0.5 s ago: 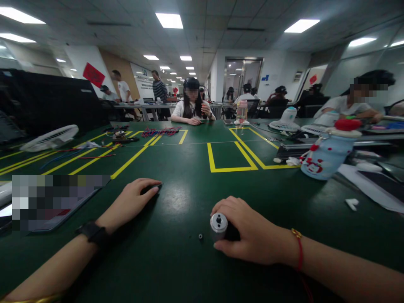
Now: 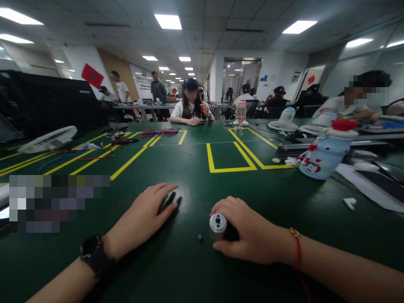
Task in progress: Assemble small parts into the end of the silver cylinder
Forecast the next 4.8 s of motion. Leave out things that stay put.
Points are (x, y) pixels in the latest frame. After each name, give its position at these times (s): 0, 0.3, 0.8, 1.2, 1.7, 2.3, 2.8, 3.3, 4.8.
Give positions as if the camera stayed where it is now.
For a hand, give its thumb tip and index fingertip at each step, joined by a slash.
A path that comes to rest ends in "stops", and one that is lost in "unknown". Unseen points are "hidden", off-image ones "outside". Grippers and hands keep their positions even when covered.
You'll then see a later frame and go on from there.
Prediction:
small metal ring nut: (200, 237) (202, 233) (217, 218) (218, 221) (218, 221) (218, 221) (218, 218) (200, 231) (198, 236)
left hand: (176, 206)/(179, 190) (199, 235)/(204, 234) (213, 218)/(221, 219) (205, 221)/(216, 214) (167, 190)/(168, 186) (195, 208)/(202, 200) (213, 214)/(224, 220) (197, 230)/(203, 235) (186, 234)/(194, 215)

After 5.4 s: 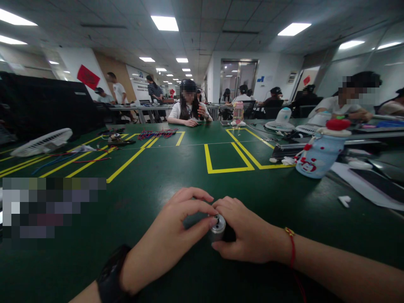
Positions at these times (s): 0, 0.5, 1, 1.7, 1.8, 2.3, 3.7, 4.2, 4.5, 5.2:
small metal ring nut: (217, 218) (217, 221) (217, 221) (217, 221) (217, 219) (203, 225) (199, 237) (199, 237) (211, 214) (216, 219)
left hand: (211, 218)/(219, 219) (201, 218)/(211, 220) (161, 187)/(162, 189) (204, 213)/(214, 210) (213, 218)/(225, 216) (200, 224)/(209, 224) unknown

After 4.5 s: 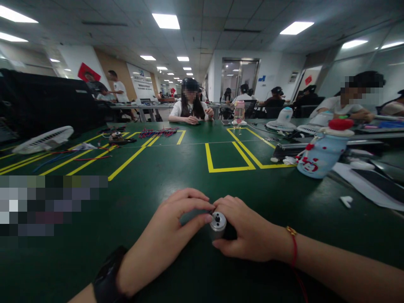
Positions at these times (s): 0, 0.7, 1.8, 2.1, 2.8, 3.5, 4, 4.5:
small metal ring nut: (213, 213) (217, 218) (218, 219) (218, 219) (218, 219) (208, 211) (203, 223) (198, 235)
left hand: (207, 215)/(217, 212) (213, 224)/(230, 212) (200, 213)/(207, 211) (172, 185)/(172, 185) (170, 186)/(171, 187) (203, 212)/(210, 213) (200, 236)/(207, 233) (161, 181)/(166, 182)

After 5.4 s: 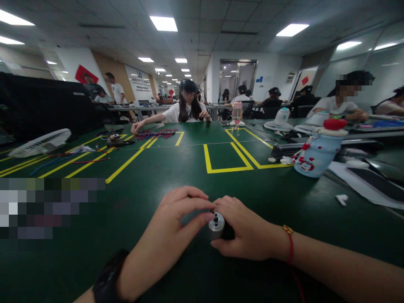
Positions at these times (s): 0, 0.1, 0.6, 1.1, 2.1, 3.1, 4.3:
small metal ring nut: (213, 212) (216, 215) (215, 220) (215, 220) (215, 219) (197, 237) (197, 237)
left hand: (205, 213)/(215, 210) (209, 216)/(221, 212) (205, 222)/(221, 220) (165, 188)/(168, 188) (216, 227)/(228, 217) (189, 216)/(198, 212) (195, 248)/(204, 232)

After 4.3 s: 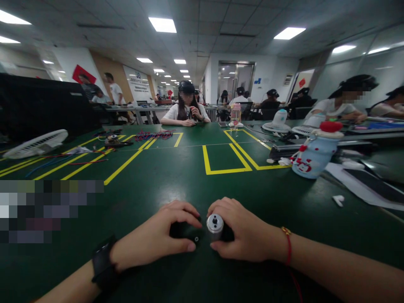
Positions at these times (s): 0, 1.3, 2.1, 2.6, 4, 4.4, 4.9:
small metal ring nut: (196, 239) (196, 239) (217, 217) (203, 229) (198, 240) (209, 221) (216, 221)
left hand: (194, 251)/(204, 234) (181, 194)/(185, 193) (218, 216)/(224, 217) (203, 230)/(210, 229) (187, 235)/(190, 217) (208, 224)/(211, 222) (218, 228)/(229, 217)

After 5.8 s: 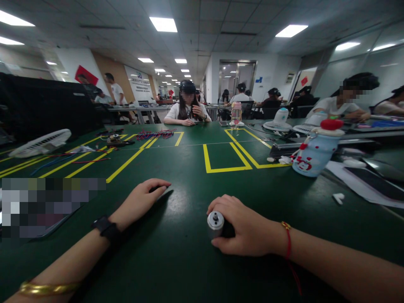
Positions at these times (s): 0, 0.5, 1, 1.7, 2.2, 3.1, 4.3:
small metal ring nut: (216, 219) (216, 219) (216, 210) (204, 236) (202, 235) (204, 236) (216, 219)
left hand: (169, 188)/(172, 185) (176, 188)/(178, 186) (214, 211)/(220, 211) (201, 238)/(207, 236) (151, 176)/(154, 177) (202, 238)/(206, 236) (192, 209)/(203, 212)

